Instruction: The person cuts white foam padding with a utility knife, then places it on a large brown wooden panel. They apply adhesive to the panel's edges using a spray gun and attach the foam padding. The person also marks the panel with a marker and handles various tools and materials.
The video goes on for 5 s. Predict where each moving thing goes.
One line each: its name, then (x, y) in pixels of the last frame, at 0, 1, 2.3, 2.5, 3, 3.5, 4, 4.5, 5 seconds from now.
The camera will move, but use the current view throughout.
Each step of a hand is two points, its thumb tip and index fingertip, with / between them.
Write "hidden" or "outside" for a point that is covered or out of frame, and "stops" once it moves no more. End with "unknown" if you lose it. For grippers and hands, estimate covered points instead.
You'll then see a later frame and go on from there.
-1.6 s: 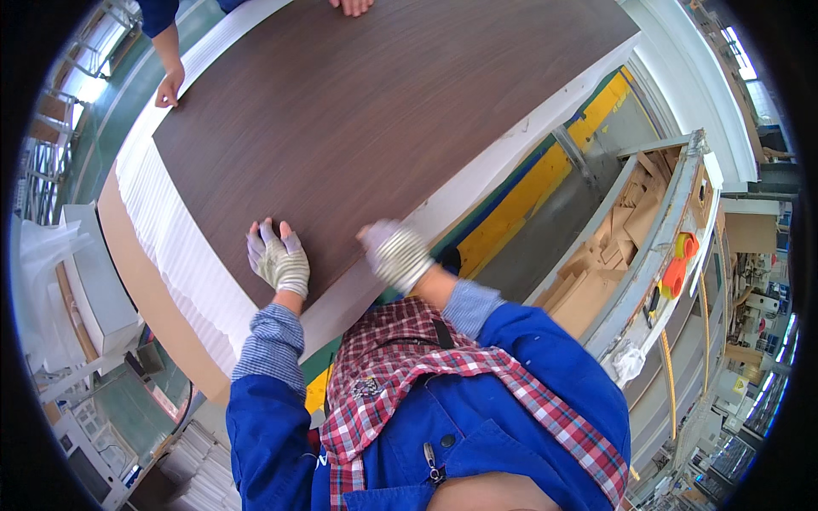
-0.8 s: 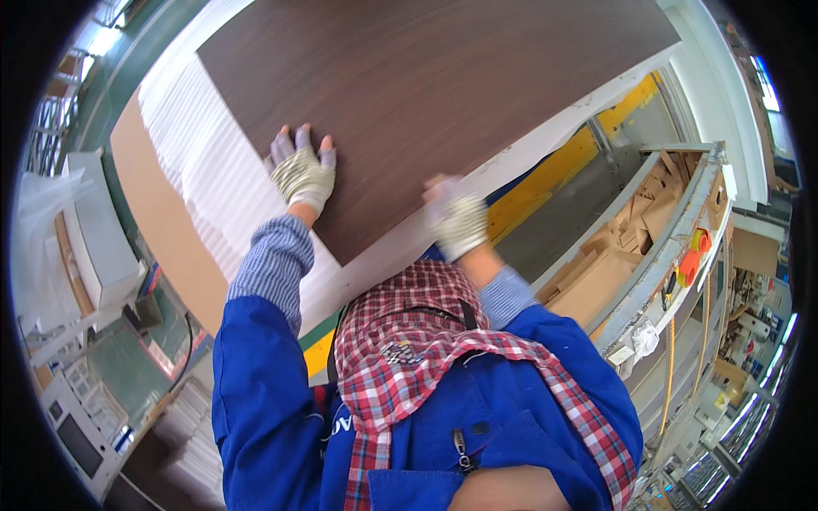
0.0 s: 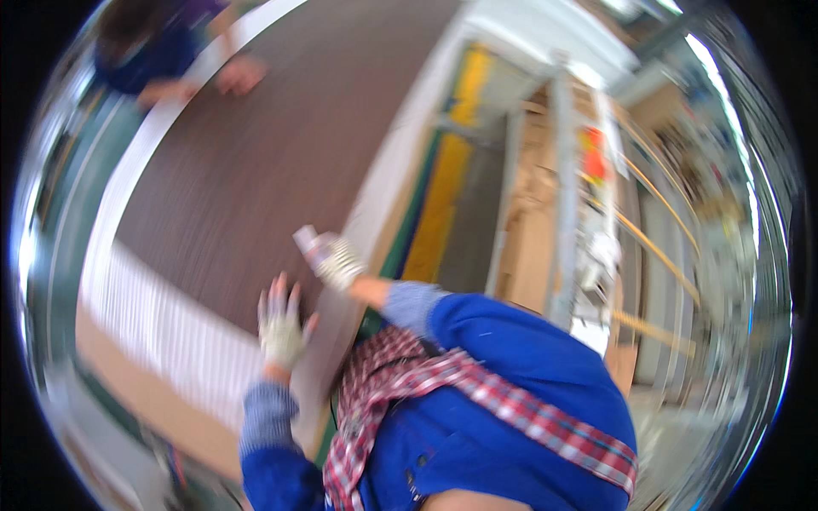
small silver scraper blade: (305, 240) (334, 222) stops
blue marker: hidden (593, 86) (574, 74) (573, 72) (554, 21) outside outside outside outside
black marker cap: hidden hidden hidden hidden (554, 33) (482, 20) (454, 18) (421, 18) (385, 21)
left hand: (308, 313)/(287, 284) (378, 239)/(351, 219) (418, 45)/(405, 34) (426, 38)/(414, 25) (453, 11)/(442, 4) (494, 40)/(491, 33) (488, 47)/(482, 48) (483, 46)/(483, 51) (385, 17)/(383, 23)
right hand: (310, 250)/(314, 250) (477, 247)/(472, 244) (564, 100)/(567, 102) (571, 98)/(573, 100) (561, 44)/(561, 45) (502, 17)/(494, 16) (497, 23)/(493, 26) outside/(489, 1) outside/(466, 1)

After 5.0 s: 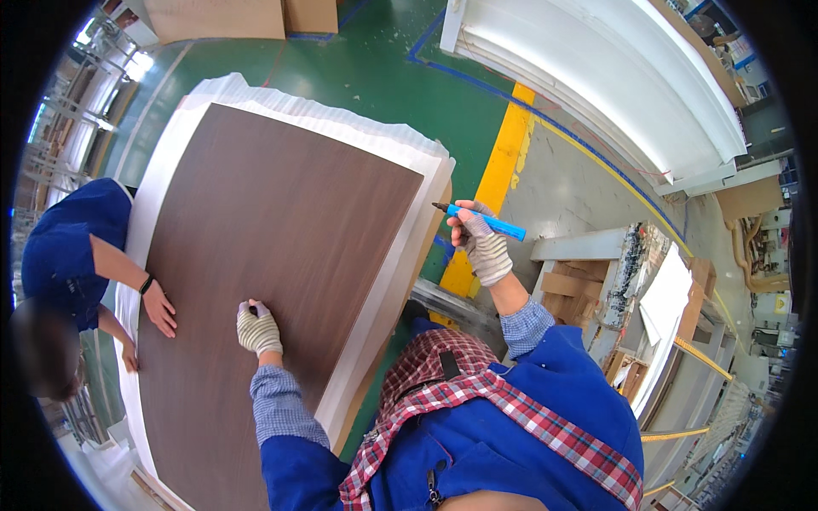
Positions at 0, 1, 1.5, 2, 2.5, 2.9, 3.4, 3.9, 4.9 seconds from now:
blue marker: (482, 220) (445, 157) (429, 196) (387, 308) (340, 418) (318, 467) (298, 506) outside outside
black marker cap: (253, 309) (256, 289) (255, 298) (261, 308) (230, 489) (240, 506) (241, 487) outside outside
left hand: (251, 300)/(253, 310) (252, 305)/(256, 318) (255, 299)/(258, 311) (264, 298)/(263, 305) (235, 460)/(235, 462) (239, 475)/(241, 476) (240, 471)/(240, 471) outside outside
right hand: (466, 207)/(457, 205) (438, 185)/(442, 182) (423, 211)/(427, 212) (390, 276)/(396, 275) (347, 364)/(355, 360) (317, 420)/(322, 416) (292, 468)/(297, 465) (277, 505)/(281, 501) outside

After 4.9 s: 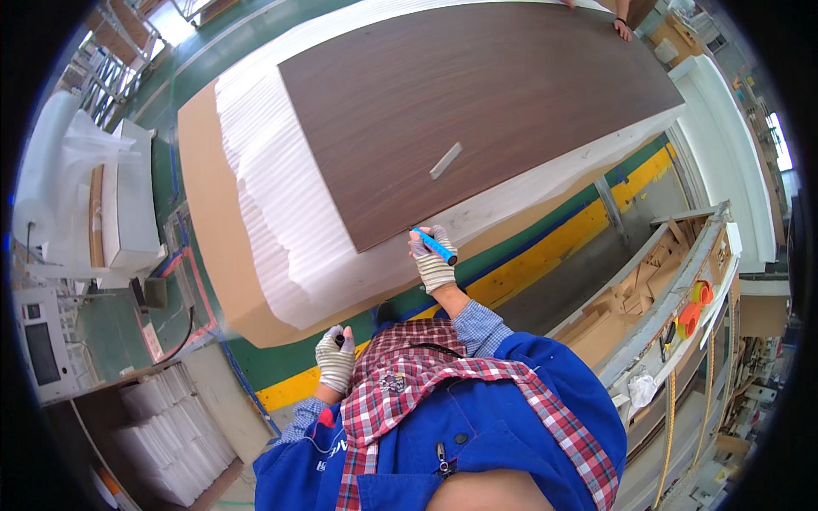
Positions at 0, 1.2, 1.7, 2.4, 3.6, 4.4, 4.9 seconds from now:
blue marker: (435, 245) (486, 310) (543, 303) (536, 202) (529, 22) stops
black marker cap: (340, 340) (432, 300) hidden hidden (549, 26) stops
left hand: (350, 327)/(344, 338) (464, 325)/(457, 320) (561, 302)/(547, 309) (560, 136)/(553, 141) (539, 132)/(524, 125) (647, 138)/(642, 138) (598, 72)/(587, 63)
right hand: (413, 234)/(419, 234) (481, 336)/(481, 321) (590, 325)/(582, 304) (576, 185)/(570, 189) (605, 145)/(598, 143) (691, 288)/(688, 286) (686, 307)/(684, 301)

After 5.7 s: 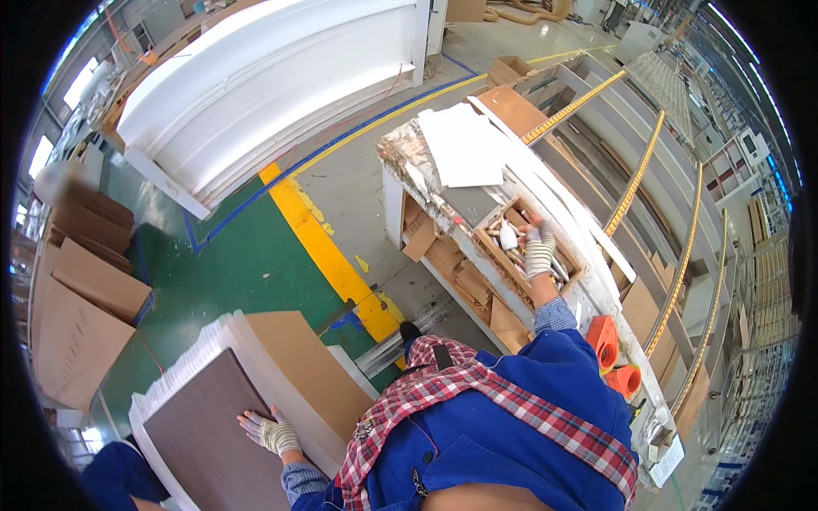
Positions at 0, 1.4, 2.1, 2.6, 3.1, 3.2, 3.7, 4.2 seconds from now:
orange air gun with hose: hidden (139, 55) (159, 51) (125, 77) (95, 154) (99, 179) (86, 277) (75, 344)
left hand: (273, 407)/(244, 411) (258, 294)/(263, 300) (265, 222)/(276, 226) (257, 221)/(269, 225) (311, 232)/(322, 235) (335, 233)/(341, 231) (327, 238)/(332, 235) (236, 351)/(252, 362)
right hand: (531, 226)/(531, 219) (202, 114)/(202, 115) (150, 54)/(151, 50) (113, 79)/(106, 84) (91, 141)/(93, 148) (107, 196)/(108, 194) (91, 282)/(90, 286) (77, 345)/(74, 347)

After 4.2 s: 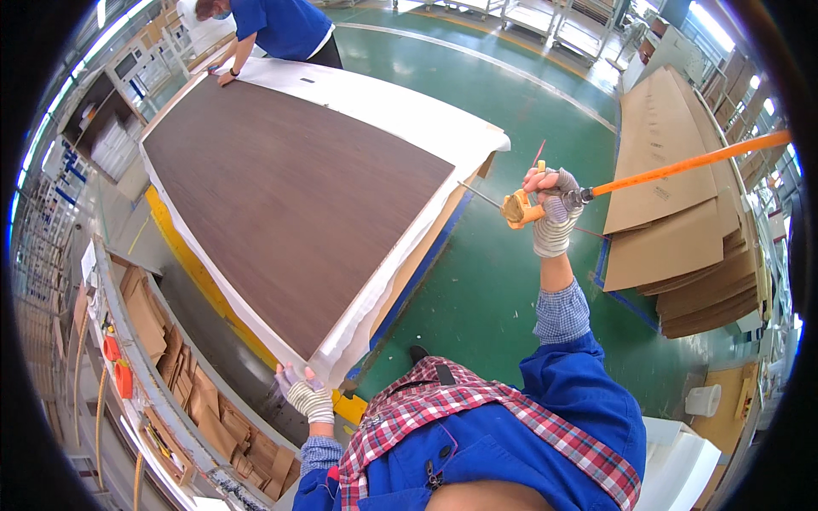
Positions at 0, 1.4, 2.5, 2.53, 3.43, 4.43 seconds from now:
orange air gun with hose: (524, 207) outside hidden hidden hidden hidden
yellow and black utility knife: hidden (155, 429) (155, 429) (155, 429) (154, 415) (118, 410)
left hand: (308, 370)/(290, 366) outside outside outside (161, 418)/(162, 422) (123, 421)/(128, 411)
right hand: (540, 197)/(543, 188) outside (239, 391)/(240, 385) (233, 389)/(234, 383) (161, 397)/(165, 394) (113, 402)/(128, 413)

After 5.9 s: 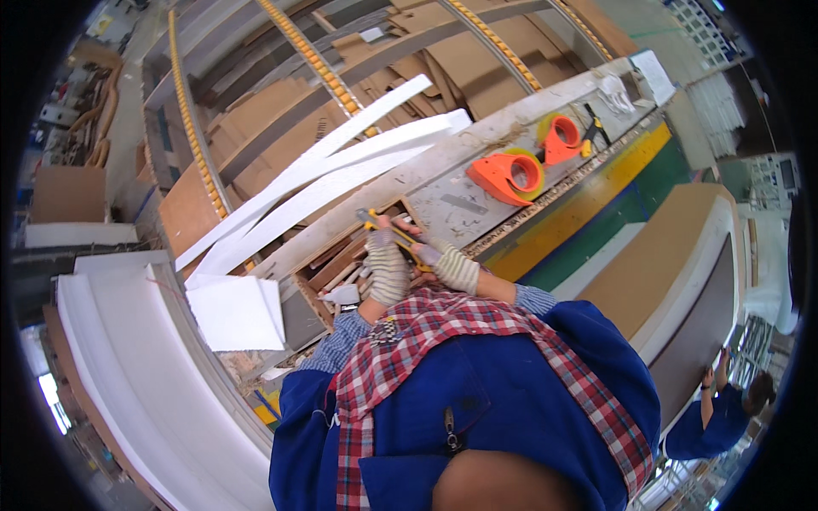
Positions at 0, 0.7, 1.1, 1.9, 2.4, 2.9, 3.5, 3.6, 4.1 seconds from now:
yellow and black utility knife: (391, 233) (374, 232) (345, 240) (368, 248) (393, 238) (373, 239) (376, 233) stops
black knife blade slider: hidden hidden (464, 239) (448, 245) (435, 250) (434, 254) (433, 264) (436, 263) (445, 268)
grey snap-off knife blade: (461, 203) (461, 203) (461, 203) (458, 201) (417, 218) (404, 223) (405, 227) stops
left hand: (376, 219)/(399, 228) (354, 212)/(371, 219) (323, 225)/(340, 228) (367, 227)/(365, 230) (421, 227)/(404, 217) (403, 223)/(385, 222) (408, 228)/(392, 228) stops
right hand: (413, 242)/(402, 235) (429, 249)/(416, 250) (460, 223)/(455, 227) (472, 211)/(480, 205) (434, 233)/(433, 239) (434, 259)/(414, 238) (437, 269)/(414, 258) (438, 267)/(415, 256) (433, 244)/(419, 252)

